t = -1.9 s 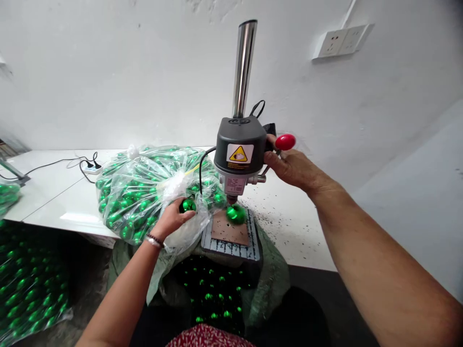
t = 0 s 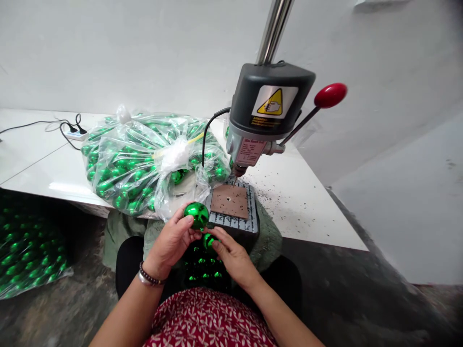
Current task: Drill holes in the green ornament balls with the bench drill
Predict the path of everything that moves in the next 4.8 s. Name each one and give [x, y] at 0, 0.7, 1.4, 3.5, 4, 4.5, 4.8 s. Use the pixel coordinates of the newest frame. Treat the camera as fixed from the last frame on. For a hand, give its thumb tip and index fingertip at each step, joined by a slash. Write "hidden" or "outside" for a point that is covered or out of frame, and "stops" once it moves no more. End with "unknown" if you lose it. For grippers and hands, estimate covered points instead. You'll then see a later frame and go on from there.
green ornament ball: [196, 217] [222, 190] [229, 195] stops
drill lever with red knob: [326, 99] [326, 99] [326, 99] [326, 99] [326, 99] [315, 110] [308, 117]
left hand: [196, 215]/[198, 203] [229, 193]/[222, 185] [233, 203]/[230, 185] [232, 201]/[229, 185] [234, 202]/[230, 187] stops
right hand: [212, 240]/[207, 233] [228, 245]/[218, 249] [237, 244]/[227, 249] unknown

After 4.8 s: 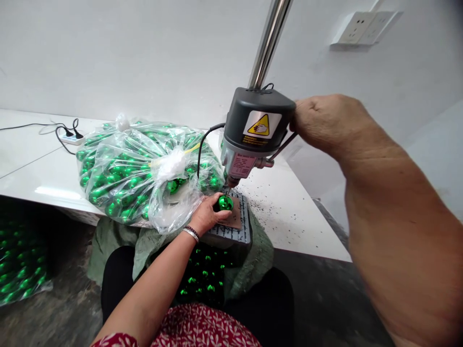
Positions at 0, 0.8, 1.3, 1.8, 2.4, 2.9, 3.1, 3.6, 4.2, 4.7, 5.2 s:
green ornament ball: [224, 203] [224, 204] [225, 204] [225, 205] [224, 204] [216, 229] hidden hidden hidden hidden hidden
green ornament ball: hidden hidden hidden hidden hidden hidden hidden hidden [198, 211] [211, 206] [216, 204]
drill lever with red knob: [292, 138] [286, 163] [282, 168] [281, 173] [284, 162] [286, 155] [288, 155] [288, 155] [285, 154] [280, 155] [299, 138]
left hand: [229, 213]/[225, 199] [229, 212]/[226, 199] [228, 212]/[225, 199] [229, 214]/[224, 199] [228, 213]/[225, 200] [219, 243]/[221, 217] [198, 221]/[201, 207] [172, 189]/[176, 174] [200, 212]/[194, 191] [217, 212]/[209, 198] [221, 210]/[218, 197]
right hand: [296, 109]/[288, 128] [300, 143]/[300, 158] [299, 159]/[298, 170] [293, 173]/[292, 184] [302, 147]/[300, 161] [307, 121]/[305, 136] [305, 123]/[304, 134] [307, 122]/[303, 135] [307, 122]/[303, 133] [303, 120]/[306, 133] [299, 117]/[300, 130]

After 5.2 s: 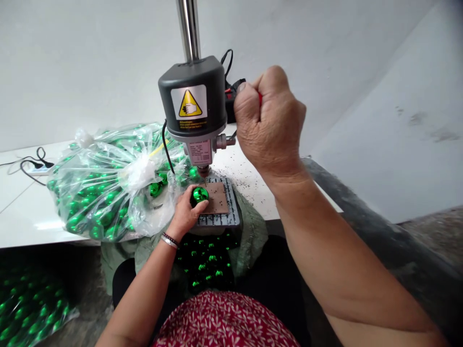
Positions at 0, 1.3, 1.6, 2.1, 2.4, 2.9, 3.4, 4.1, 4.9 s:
green ornament ball: [200, 197] [205, 193] [208, 193] [208, 193] [209, 194] [209, 194] [209, 194] [196, 202] hidden
drill lever with red knob: [250, 108] [251, 105] [260, 118] [260, 130] [259, 135] [258, 151] [256, 166] [260, 103] [262, 105]
left hand: [205, 201]/[200, 189] [212, 199]/[206, 185] [213, 201]/[206, 185] [214, 202]/[206, 186] [214, 202]/[205, 185] [214, 202]/[206, 186] [214, 203]/[207, 187] [203, 207]/[202, 198] [159, 190]/[159, 177]
right hand: [235, 85]/[244, 99] [236, 88]/[242, 97] [242, 103]/[248, 117] [242, 117]/[248, 126] [242, 122]/[247, 132] [241, 141]/[248, 147] [241, 160]/[246, 161] [243, 83]/[250, 102] [245, 93]/[246, 106]

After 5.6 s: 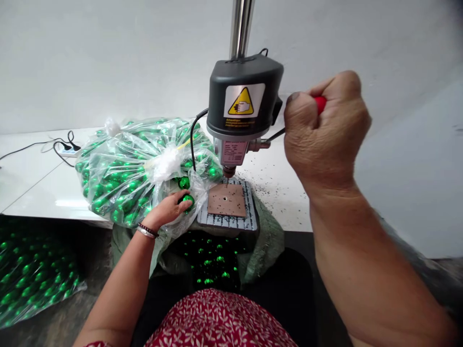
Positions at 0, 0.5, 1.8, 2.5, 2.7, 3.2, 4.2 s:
green ornament ball: [187, 201] [213, 204] [219, 191] [226, 192] stops
drill lever with red knob: [316, 106] [317, 106] [303, 75] [306, 75] [311, 82] [313, 141] [299, 175]
left hand: [191, 203]/[192, 194] [214, 208]/[210, 191] [226, 191]/[222, 188] [233, 199]/[228, 187] stops
right hand: [303, 91]/[300, 106] [300, 91]/[307, 107] [295, 67]/[290, 78] [293, 68]/[295, 79] [295, 76]/[304, 86] [295, 130]/[299, 136] [280, 163]/[285, 166]

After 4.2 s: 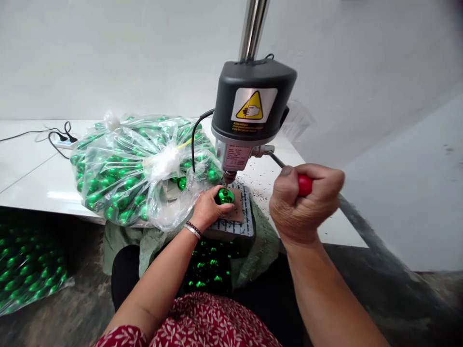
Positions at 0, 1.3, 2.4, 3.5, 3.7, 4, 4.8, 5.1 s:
green ornament ball: [225, 197] [208, 231] hidden hidden hidden hidden hidden hidden
green ornament ball: [182, 182] [182, 182] [179, 183] [214, 197] [216, 198] [217, 194] [222, 196] [224, 196]
drill lever with red knob: [302, 184] [306, 95] [314, 89] [311, 86] stops
left hand: [231, 206]/[225, 190] [195, 221]/[204, 213] [184, 188]/[181, 181] [220, 203]/[214, 191] [222, 204]/[219, 193] [224, 199]/[220, 191] [229, 204]/[223, 188] [231, 205]/[226, 189]
right hand: [283, 171]/[288, 174] [292, 89]/[294, 96] [293, 90]/[290, 89] [293, 86]/[292, 83] [294, 85]/[292, 81] [295, 85]/[291, 79] [297, 81]/[292, 74] [295, 85]/[292, 86]

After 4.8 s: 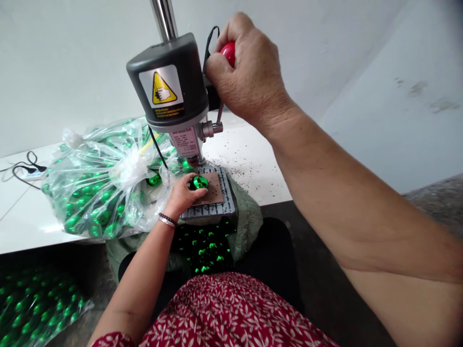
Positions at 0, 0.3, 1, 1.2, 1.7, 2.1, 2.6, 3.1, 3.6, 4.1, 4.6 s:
green ornament ball: [199, 184] [200, 184] [201, 186] [201, 185] [201, 186] [201, 186] [186, 221] hidden hidden hidden hidden
green ornament ball: [153, 179] [153, 179] [153, 179] [153, 179] [153, 179] [153, 179] [153, 179] [158, 178] [159, 193] [187, 191] [194, 187]
drill lever with red knob: [228, 55] [228, 57] [243, 113] [242, 126] [240, 150] [240, 156] [243, 87] [245, 89] [245, 90] [242, 90] [241, 89]
left hand: [207, 190]/[200, 177] [208, 190]/[203, 177] [209, 192]/[203, 178] [209, 192]/[203, 179] [209, 192]/[203, 180] [209, 192]/[202, 179] [194, 232]/[192, 204] [159, 182]/[160, 174] [156, 194]/[165, 184] [194, 196]/[186, 184] [199, 194]/[195, 179]
right hand: [213, 57]/[212, 50] [213, 61]/[214, 62] [229, 107]/[233, 115] [230, 121]/[231, 128] [229, 144]/[228, 147] [228, 145]/[228, 148] [225, 86]/[228, 95] [224, 84]/[229, 94] [224, 83]/[227, 94] [217, 85]/[228, 91] [215, 83]/[228, 88]

